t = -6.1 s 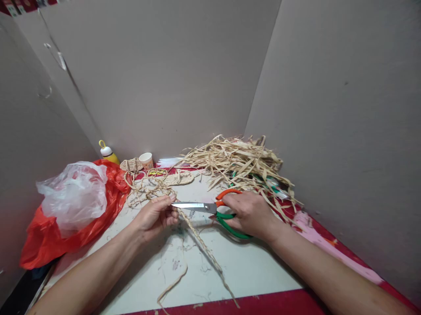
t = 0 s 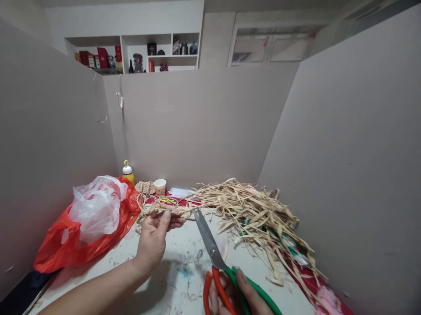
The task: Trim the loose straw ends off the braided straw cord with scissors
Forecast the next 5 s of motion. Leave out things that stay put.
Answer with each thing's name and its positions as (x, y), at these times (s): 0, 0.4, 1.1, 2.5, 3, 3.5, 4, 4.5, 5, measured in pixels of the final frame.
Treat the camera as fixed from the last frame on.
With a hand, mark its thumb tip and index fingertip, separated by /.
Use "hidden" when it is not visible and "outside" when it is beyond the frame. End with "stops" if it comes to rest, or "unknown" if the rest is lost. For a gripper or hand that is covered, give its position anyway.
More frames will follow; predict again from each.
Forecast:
scissors with orange and green handles: (218, 262) (218, 263) (218, 264) (220, 251) (221, 254) (229, 247) (232, 250) (222, 258) (224, 255)
braided straw cord: (170, 212) (173, 214) (173, 214) (195, 247) (198, 249) (204, 244) (196, 237) (186, 225) (191, 227)
left hand: (171, 211)/(170, 210) (175, 215)/(173, 214) (175, 214)/(174, 212) (206, 246)/(197, 253) (207, 247)/(199, 256) (207, 252)/(206, 260) (199, 239)/(195, 245) (190, 227)/(185, 233) (192, 228)/(193, 237)
right hand: (235, 269)/(215, 299) (236, 261)/outside (230, 258)/outside (205, 267)/(211, 272) (206, 273)/(206, 278) (212, 262)/(215, 268) (218, 256)/(223, 264) (220, 276)/(226, 265) (223, 265)/(229, 260)

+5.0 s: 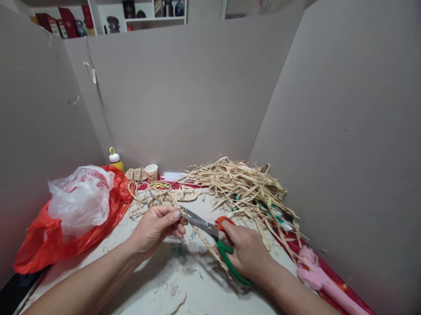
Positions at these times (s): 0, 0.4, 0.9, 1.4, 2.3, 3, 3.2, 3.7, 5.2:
scissors with orange and green handles: (216, 233) (217, 232) (222, 231) (216, 231) (224, 224) (217, 237) (217, 236) (214, 229) (215, 234)
braided straw cord: (181, 212) (179, 211) (179, 209) (182, 214) (192, 225) (187, 222) (187, 220) (176, 203) (175, 203)
left hand: (183, 213)/(184, 222) (182, 213)/(184, 221) (181, 212)/(181, 219) (186, 218)/(187, 226) (198, 232)/(195, 242) (189, 220)/(184, 223) (186, 217)/(181, 219) (178, 208)/(177, 206) (175, 206)/(173, 205)
right hand: (216, 242)/(221, 237) (215, 242)/(223, 236) (217, 239)/(226, 236) (215, 241)/(221, 231) (210, 242)/(215, 242) (207, 263)/(209, 257) (205, 260)/(209, 257) (211, 247)/(220, 244) (212, 246)/(227, 245)

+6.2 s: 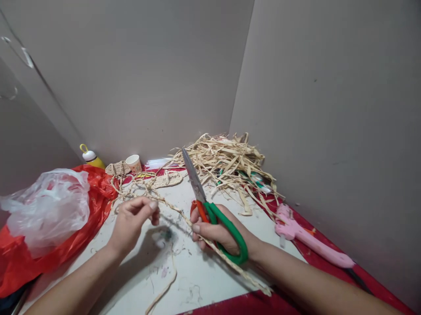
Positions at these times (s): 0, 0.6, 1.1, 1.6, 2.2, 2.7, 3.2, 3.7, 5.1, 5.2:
scissors with orange and green handles: (202, 201) (200, 198) (228, 174) (202, 204) (200, 206) (202, 207) (202, 209) (204, 210) (214, 183) (213, 182)
braided straw cord: (160, 199) (175, 238) (152, 199) (147, 201) (154, 205) (157, 208) (157, 212) (158, 209) (179, 225) (178, 225)
left hand: (156, 205)/(156, 215) (180, 236)/(182, 253) (154, 198)/(157, 191) (148, 197)/(148, 191) (157, 202)/(158, 194) (160, 204)/(160, 198) (160, 205)/(160, 199) (160, 205)/(160, 199) (183, 226)/(182, 234) (183, 225)/(182, 233)
right hand: (190, 230)/(193, 225) (203, 228)/(197, 225) (219, 173)/(218, 185) (195, 214)/(203, 213) (200, 219)/(206, 211) (205, 217)/(209, 210) (204, 216)/(210, 212) (203, 220)/(212, 213) (197, 199)/(207, 201) (197, 199)/(208, 200)

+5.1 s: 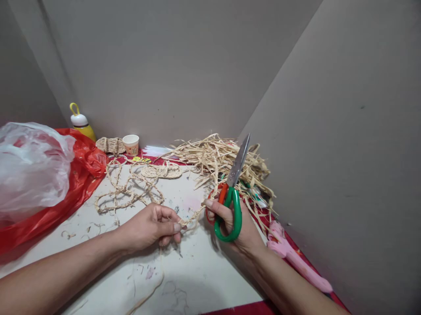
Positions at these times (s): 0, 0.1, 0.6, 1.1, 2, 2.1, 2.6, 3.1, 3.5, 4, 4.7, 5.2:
scissors with orange and green handles: (230, 186) (228, 184) (220, 185) (201, 202) (202, 202) (202, 202) (206, 202) (202, 203) (203, 204) (201, 207) (214, 198) (223, 193)
braided straw cord: (180, 224) (179, 223) (175, 208) (153, 191) (158, 193) (159, 194) (157, 191) (156, 191) (157, 192) (157, 192) (162, 195) (180, 221)
left hand: (187, 226)/(182, 235) (186, 225)/(181, 233) (177, 209)/(176, 211) (160, 190)/(158, 188) (162, 193)/(161, 190) (161, 193)/(161, 190) (161, 193)/(161, 186) (162, 191)/(159, 186) (164, 192)/(159, 188) (164, 196)/(161, 191) (167, 199)/(165, 194) (180, 220)/(188, 217)
right hand: (207, 200)/(214, 203) (206, 200)/(214, 202) (208, 193)/(210, 201) (198, 215)/(205, 208) (202, 210)/(212, 206) (202, 211)/(212, 206) (202, 210)/(210, 202) (201, 215)/(209, 208) (203, 214)/(210, 208) (198, 217)/(209, 212) (200, 207)/(210, 216) (199, 209)/(205, 205)

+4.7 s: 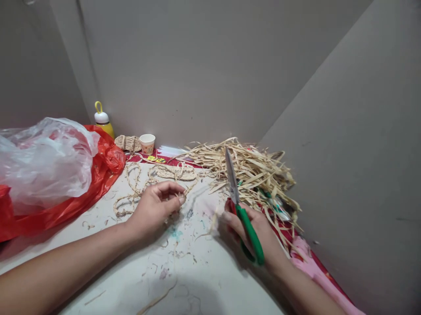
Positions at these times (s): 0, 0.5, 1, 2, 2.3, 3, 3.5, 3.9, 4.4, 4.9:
scissors with orange and green handles: (236, 204) (247, 200) (248, 204) (228, 220) (226, 205) (223, 208) (223, 208) (247, 198) (256, 197) (256, 196)
braided straw cord: (182, 195) (199, 224) (203, 231) (171, 177) (175, 185) (183, 196) (184, 198) (193, 210) (201, 229) (186, 196)
left hand: (186, 200)/(185, 195) (200, 223)/(207, 221) (208, 240)/(204, 242) (173, 179)/(173, 174) (178, 188)/(179, 180) (190, 201)/(192, 198) (188, 201)/(190, 194) (200, 213)/(197, 206) (203, 236)/(209, 235) (189, 197)/(190, 196)
right hand: (221, 212)/(229, 222) (221, 214)/(224, 210) (219, 216)/(222, 213) (216, 234)/(218, 221) (219, 215)/(228, 204) (219, 215)/(232, 214) (220, 215)/(232, 214) (224, 208)/(226, 211) (227, 209)/(231, 206) (242, 203)/(234, 208)

